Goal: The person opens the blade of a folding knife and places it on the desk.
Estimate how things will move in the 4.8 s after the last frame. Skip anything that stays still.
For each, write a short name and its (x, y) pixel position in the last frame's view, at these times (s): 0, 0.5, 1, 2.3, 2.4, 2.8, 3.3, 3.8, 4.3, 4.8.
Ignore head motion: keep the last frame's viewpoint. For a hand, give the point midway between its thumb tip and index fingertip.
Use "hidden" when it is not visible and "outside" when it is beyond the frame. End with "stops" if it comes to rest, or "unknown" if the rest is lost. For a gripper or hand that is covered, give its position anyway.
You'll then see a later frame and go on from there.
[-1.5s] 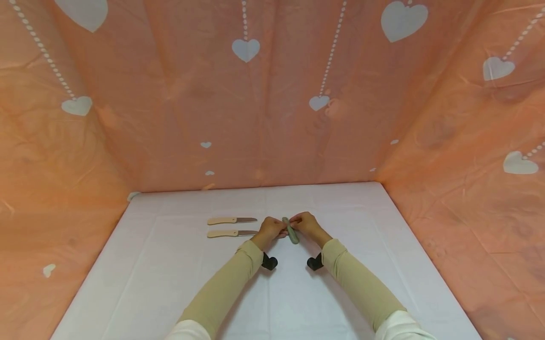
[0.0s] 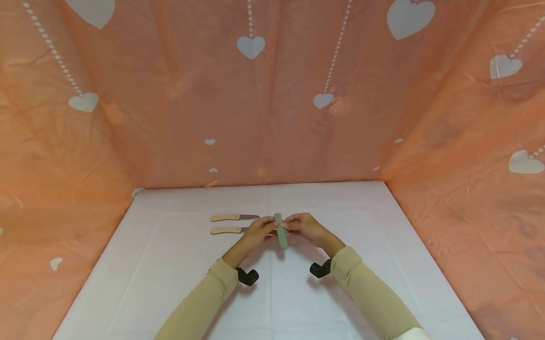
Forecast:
green-handled folding knife: (281, 230) (275, 232) (273, 231) (267, 237) (266, 237) (263, 235) (261, 236) (257, 241) (256, 247) (257, 255)
left hand: (277, 223) (270, 224) (270, 231) (265, 239) (264, 239) (260, 240) (254, 244) (248, 249) (246, 255) (246, 263)
right hand: (279, 225) (276, 234) (274, 234) (273, 240) (273, 240) (273, 241) (273, 242) (273, 246) (274, 251) (276, 257)

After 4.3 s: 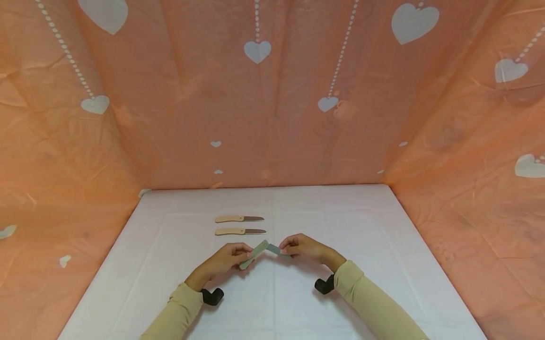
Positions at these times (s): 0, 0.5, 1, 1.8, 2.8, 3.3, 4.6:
green-handled folding knife: (260, 248) (261, 256) (263, 268) (266, 282) (257, 259) (249, 250) (237, 246)
left hand: (250, 256) (250, 264) (250, 274) (254, 285) (237, 260) (226, 250) (215, 245)
right hand: (278, 253) (280, 258) (282, 267) (286, 278) (279, 260) (269, 251) (257, 247)

